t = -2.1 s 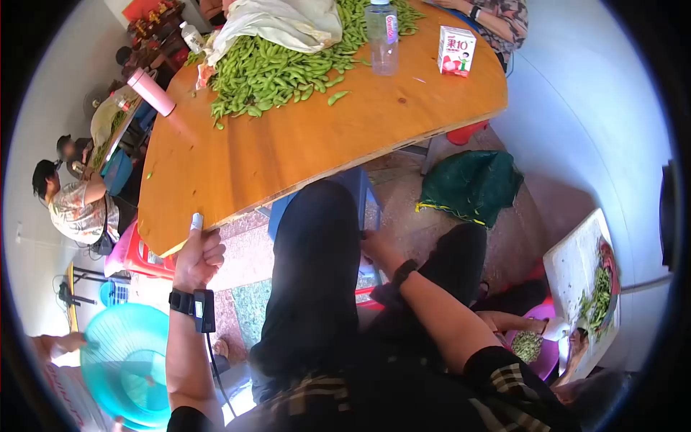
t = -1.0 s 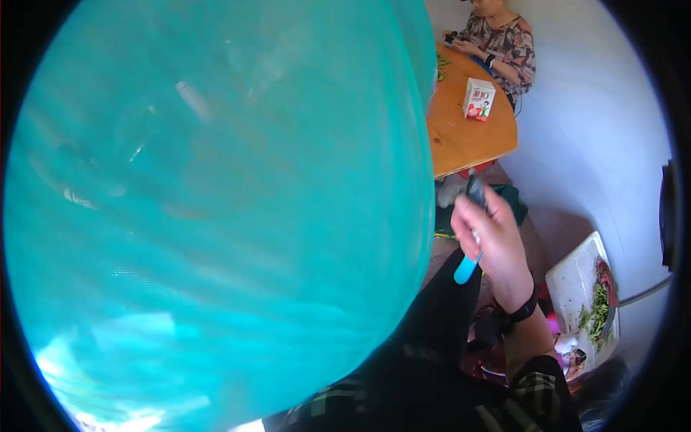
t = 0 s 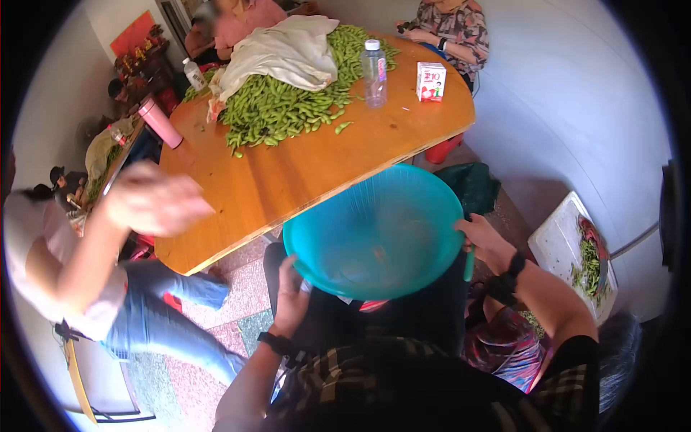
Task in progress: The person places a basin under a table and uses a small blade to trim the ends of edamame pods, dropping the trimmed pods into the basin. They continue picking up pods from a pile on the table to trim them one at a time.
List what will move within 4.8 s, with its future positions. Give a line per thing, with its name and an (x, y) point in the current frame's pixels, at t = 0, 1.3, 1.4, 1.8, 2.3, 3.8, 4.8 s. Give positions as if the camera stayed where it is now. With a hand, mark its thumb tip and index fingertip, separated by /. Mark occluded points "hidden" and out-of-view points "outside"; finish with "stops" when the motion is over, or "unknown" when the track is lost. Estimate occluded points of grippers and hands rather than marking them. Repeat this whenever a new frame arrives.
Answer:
teal plastic basin: (374, 232) (375, 208) (375, 208) (375, 208) (361, 210) (349, 234) (355, 243)
small teal-handled blade: (470, 257) (440, 242) (437, 234) (435, 221) (426, 200) (430, 215) (393, 123)
left hand: (315, 278)/(297, 255) (381, 311)/(375, 315) (382, 306)/(375, 310) (377, 290)/(372, 294) (348, 255)/(348, 257) (324, 224)/(329, 221) (349, 128)/(346, 123)
right hand: (453, 228)/(454, 225) (433, 221)/(433, 226) (428, 215)/(429, 219) (422, 190)/(421, 198) (410, 184)/(421, 184) (423, 213)/(424, 209) (384, 121)/(387, 127)

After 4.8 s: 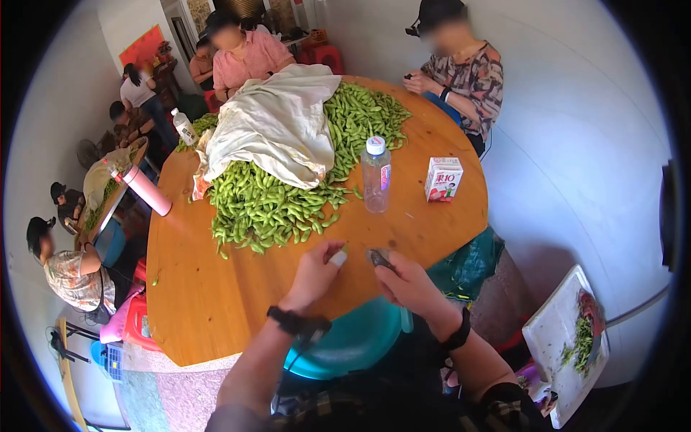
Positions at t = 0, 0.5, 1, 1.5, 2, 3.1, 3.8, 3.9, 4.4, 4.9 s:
small teal-handled blade: (389, 272) (330, 303) (328, 307) (336, 307) (345, 298) (328, 304) (479, 291) (474, 294) (374, 291) (345, 281)
green edamame pod: (339, 248) (312, 290) (312, 294) (316, 294) (320, 289) (315, 296) hidden hidden hidden hidden
left hand: (341, 253)/(338, 243) (311, 303)/(310, 281) (313, 305)/(310, 285) (316, 304)/(316, 288) (311, 290)/(321, 280) (311, 296)/(324, 290) (306, 316)/(311, 310) (297, 272)/(297, 264) (302, 246)/(302, 240) (306, 250)/(306, 242)
right hand: (379, 270)/(381, 277) (324, 311)/(338, 316) (322, 315)/(325, 313) (325, 310)/(321, 302) (332, 299)/(327, 295) (332, 315)/(334, 311) (472, 299)/(476, 281) (468, 299)/(469, 284) (368, 296)/(368, 284) (339, 288)/(345, 292)

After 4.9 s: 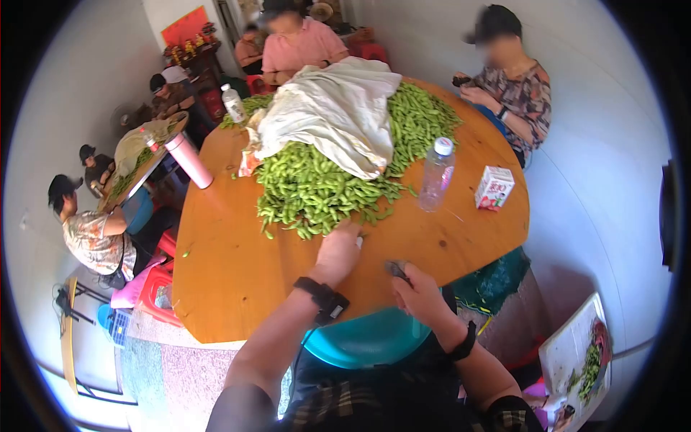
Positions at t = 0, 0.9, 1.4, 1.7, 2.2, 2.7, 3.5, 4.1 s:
small teal-handled blade: (399, 273) (393, 299) (391, 292) (393, 287) (391, 282) (395, 282) (394, 294) (393, 293)
green edamame pod: hidden (377, 285) (372, 283) (373, 280) (375, 271) (379, 273) stops
left hand: (359, 240)/(360, 231) (376, 296)/(380, 271) (371, 294)/(376, 277) (366, 287)/(376, 275) (372, 276)/(370, 270) (376, 291)/(378, 282) stops
right hand: (393, 280)/(397, 284) (386, 304)/(388, 305) (384, 298)/(385, 301) (388, 293)/(388, 295) (388, 288)/(390, 287) (390, 285)/(393, 290) (389, 299)/(387, 302) (389, 300)/(387, 299)

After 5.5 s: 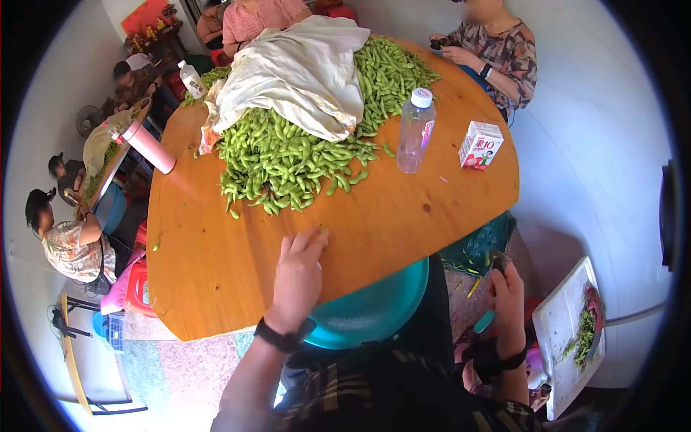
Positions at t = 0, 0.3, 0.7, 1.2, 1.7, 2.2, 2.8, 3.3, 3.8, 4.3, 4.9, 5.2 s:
teal plastic basin: (367, 307) (367, 307) (374, 301) (364, 298) (350, 311) (345, 313) (359, 297) stops
small teal-handled blade: (496, 281) (408, 274) (412, 328) (433, 326) (389, 318) (374, 335) (376, 348) (383, 348) (386, 352) (378, 352) (379, 340) (386, 332)
green edamame pod: (322, 229) (340, 265) (367, 316) (357, 324) hidden hidden (361, 343) (371, 345) (366, 344) (362, 346) (369, 332) (373, 326)
left hand: (313, 256)/(325, 238) (337, 256)/(341, 246) (369, 326)/(377, 312) (359, 330)/(362, 327) (340, 350)/(341, 343) (345, 352)/(346, 343) (363, 344)/(362, 318) (366, 350)/(370, 325) (369, 349)/(374, 323) (361, 345)/(361, 320) (366, 340)/(360, 311) (369, 331)/(369, 301)
right hand: (491, 272)/(487, 268) (405, 275)/(399, 271) (409, 335)/(412, 326) (401, 337)/(399, 330) (387, 323)/(392, 313) (373, 346)/(377, 340) (376, 355)/(382, 361) (383, 357)/(378, 352) (379, 350)/(380, 354) (371, 354)/(369, 357) (374, 346)/(374, 345) (378, 331)/(375, 327)

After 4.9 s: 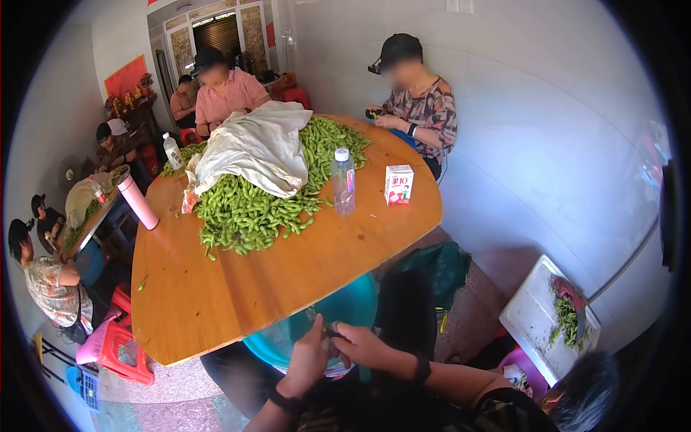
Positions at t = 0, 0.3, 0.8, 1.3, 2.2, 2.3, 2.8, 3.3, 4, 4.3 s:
small teal-handled blade: (337, 335) (341, 325) (325, 306) (348, 298) (329, 297) (324, 297) (324, 290) (332, 298) (318, 311) (322, 310)
green edamame pod: (326, 327) (327, 315) hidden hidden (314, 295) (312, 295) (312, 290) (315, 299) (312, 311) (312, 310)
left hand: (328, 343)/(319, 318) (327, 327)/(323, 303) (318, 319)/(320, 318) (312, 302)/(313, 299) (311, 304)/(311, 282) (310, 305)/(310, 283) (311, 299)/(310, 279) (308, 300)/(319, 288) (307, 314)/(319, 307) (312, 315)/(324, 310)
right hand: (334, 339)/(334, 341) (334, 324)/(330, 323) (334, 315)/(332, 314) (349, 303)/(350, 309) (325, 301)/(333, 309) (323, 301)/(331, 310) (320, 294)/(318, 293) (329, 300)/(325, 303) (323, 313)/(328, 314) (326, 313)/(329, 313)

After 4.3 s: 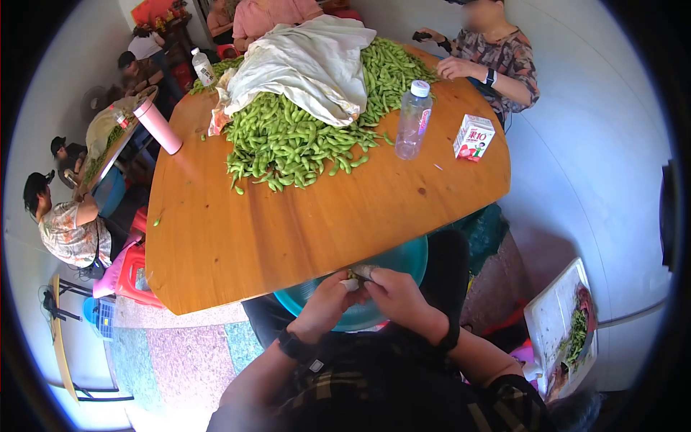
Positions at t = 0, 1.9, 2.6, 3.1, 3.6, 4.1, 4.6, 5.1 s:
teal plastic basin: (356, 281) (356, 281) (375, 273) (378, 268) (381, 274) (369, 286) stops
small teal-handled blade: (365, 279) hidden (441, 272) (480, 237) (418, 296) (379, 301) (399, 278) (399, 276)
green edamame pod: hidden hidden hidden hidden (356, 190) (371, 273) (382, 266) (386, 267)

